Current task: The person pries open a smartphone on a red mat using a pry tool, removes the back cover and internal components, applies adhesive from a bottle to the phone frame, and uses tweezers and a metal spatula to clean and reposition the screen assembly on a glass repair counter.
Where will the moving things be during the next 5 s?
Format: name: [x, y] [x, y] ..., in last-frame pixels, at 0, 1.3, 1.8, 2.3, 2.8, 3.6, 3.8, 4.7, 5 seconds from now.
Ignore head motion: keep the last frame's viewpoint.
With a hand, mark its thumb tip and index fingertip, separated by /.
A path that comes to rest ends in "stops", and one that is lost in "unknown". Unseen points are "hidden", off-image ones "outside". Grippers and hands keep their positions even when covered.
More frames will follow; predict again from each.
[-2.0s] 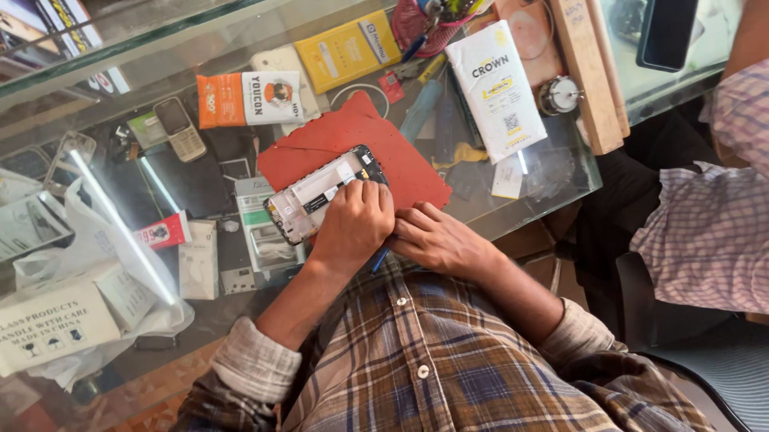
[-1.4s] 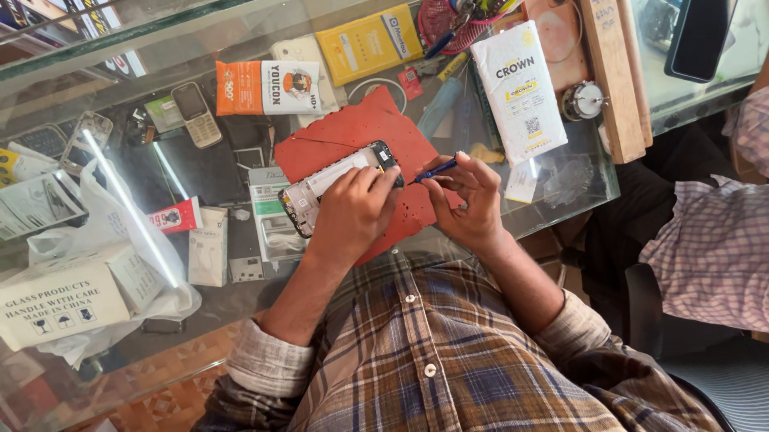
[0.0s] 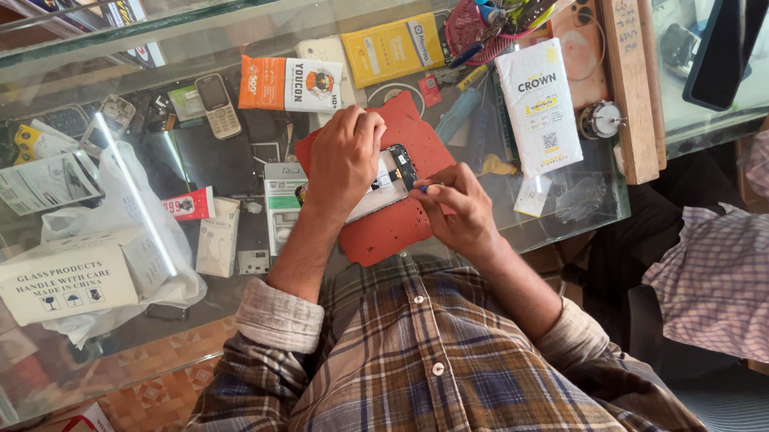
blue precision screwdriver: [424, 188] [526, 125] [527, 117] [580, 120] [539, 129] [560, 121] [571, 115] [431, 152] [406, 164]
white CROWN packet: [538, 107] [538, 107] [502, 109] [552, 110] [512, 116] [541, 100] [542, 105] [548, 102] [548, 102]
blue phone back cover: hidden hidden [526, 96] [502, 108] [486, 115] [478, 119] stops
left hand: [382, 128]/[375, 128] [376, 121]/[367, 121] [375, 120]/[368, 120] [375, 121]/[368, 122] [384, 126]/[378, 127] [438, 139]/[447, 116] [418, 165]/[400, 125] [391, 209]/[378, 180] [390, 208]/[379, 177]
right hand: [416, 193]/[423, 186] [517, 145]/[563, 98] [480, 150]/[539, 113] [528, 140]/[583, 125] [491, 152]/[544, 129] [516, 134]/[580, 107] [552, 129]/[568, 111] [423, 159]/[451, 144] [402, 167]/[419, 155]

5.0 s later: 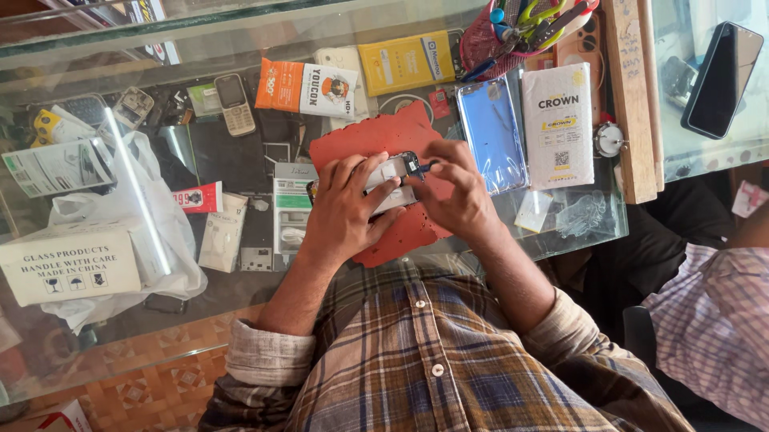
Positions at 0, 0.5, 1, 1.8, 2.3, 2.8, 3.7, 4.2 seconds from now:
blue precision screwdriver: [423, 169] [424, 159] [433, 158] [434, 200] [404, 246] [448, 177] [448, 155] [450, 154]
left hand: [403, 210]/[394, 180] [402, 210]/[377, 174] [400, 207]/[407, 176] [403, 203]/[412, 177] [406, 202]/[400, 159] [410, 204]/[403, 162] stops
right hand: [417, 172]/[437, 161] [411, 166]/[427, 147] [425, 163]/[444, 141] [433, 177]/[422, 155] [429, 239]/[398, 228] [446, 193]/[467, 170] [445, 162]/[470, 142] [447, 161]/[473, 142]

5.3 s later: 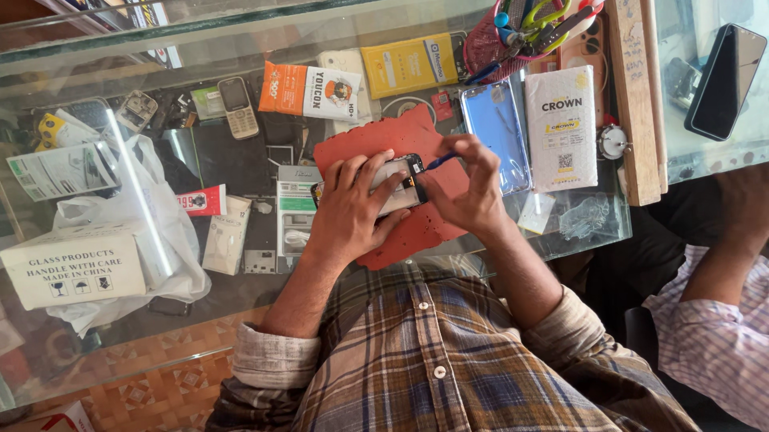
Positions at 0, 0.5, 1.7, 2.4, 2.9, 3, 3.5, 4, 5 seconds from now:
blue precision screwdriver: [440, 161] [458, 168] [425, 181] [438, 181] [438, 176] [441, 173] [445, 171] [443, 177] [457, 168]
right hand: [430, 173]/[460, 144] [449, 181]/[484, 153] [425, 179]/[431, 168] [443, 183]/[452, 176] [434, 178]/[454, 164] [435, 178]/[452, 158] [437, 180]/[463, 158] [441, 185]/[461, 166] [449, 178]/[484, 153]

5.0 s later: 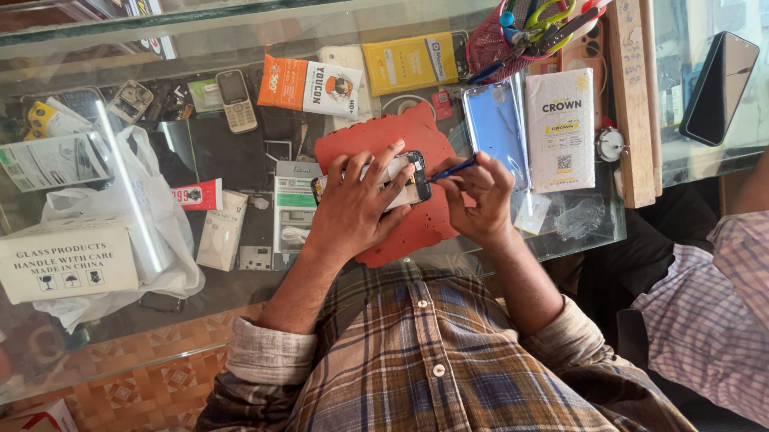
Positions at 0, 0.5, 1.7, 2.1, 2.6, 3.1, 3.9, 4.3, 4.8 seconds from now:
blue precision screwdriver: [454, 169] [427, 183] [414, 248] [422, 230] [447, 172] [430, 190] [439, 168] [427, 186] [468, 166]
right hand: [446, 180]/[481, 155] [431, 193]/[449, 177] [436, 243]/[400, 236] [442, 222]/[428, 212] [443, 185]/[469, 167] [434, 195]/[449, 194] [420, 182]/[451, 158] [427, 185]/[441, 169] [453, 181]/[492, 159]

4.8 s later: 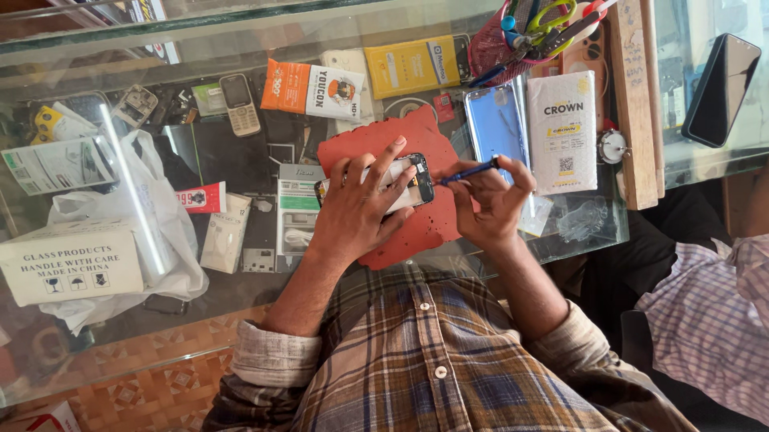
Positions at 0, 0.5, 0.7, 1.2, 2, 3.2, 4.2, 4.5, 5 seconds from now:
blue precision screwdriver: [469, 172] [457, 190] [452, 192] [440, 195] [445, 180] [461, 169] [430, 168] [413, 173] [418, 174]
right hand: [454, 186]/[492, 165] [448, 200]/[481, 185] [446, 200]/[472, 183] [436, 207]/[455, 189] [434, 193]/[449, 168] [452, 184]/[485, 154] [419, 172]/[437, 159] [414, 183]/[423, 166] [416, 187]/[427, 175]

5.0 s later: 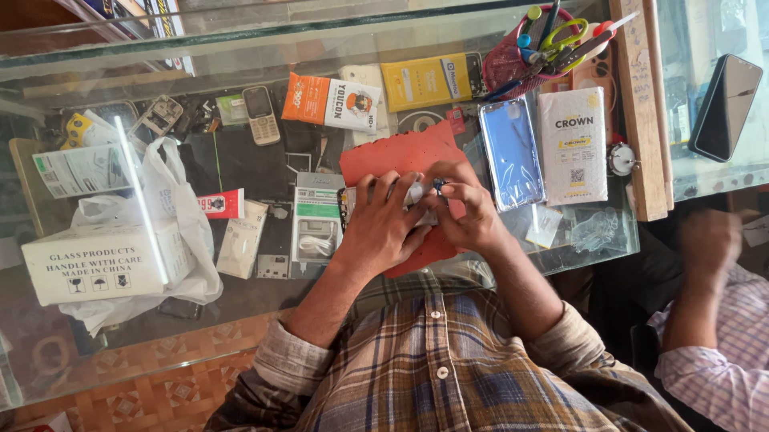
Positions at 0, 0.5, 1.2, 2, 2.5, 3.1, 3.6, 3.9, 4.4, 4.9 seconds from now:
blue precision screwdriver: [437, 185] [449, 175] [448, 175] [452, 175] [455, 172] [469, 163] [460, 169] [447, 180] [444, 184] [457, 164]
right hand: [434, 198]/[448, 185] [439, 182]/[465, 154] [445, 181]/[461, 161] [443, 187]/[472, 158] [450, 180]/[475, 152] [462, 174]/[493, 144] [445, 175]/[470, 152] [448, 184]/[458, 172] [445, 191]/[457, 182] [445, 175]/[469, 146]

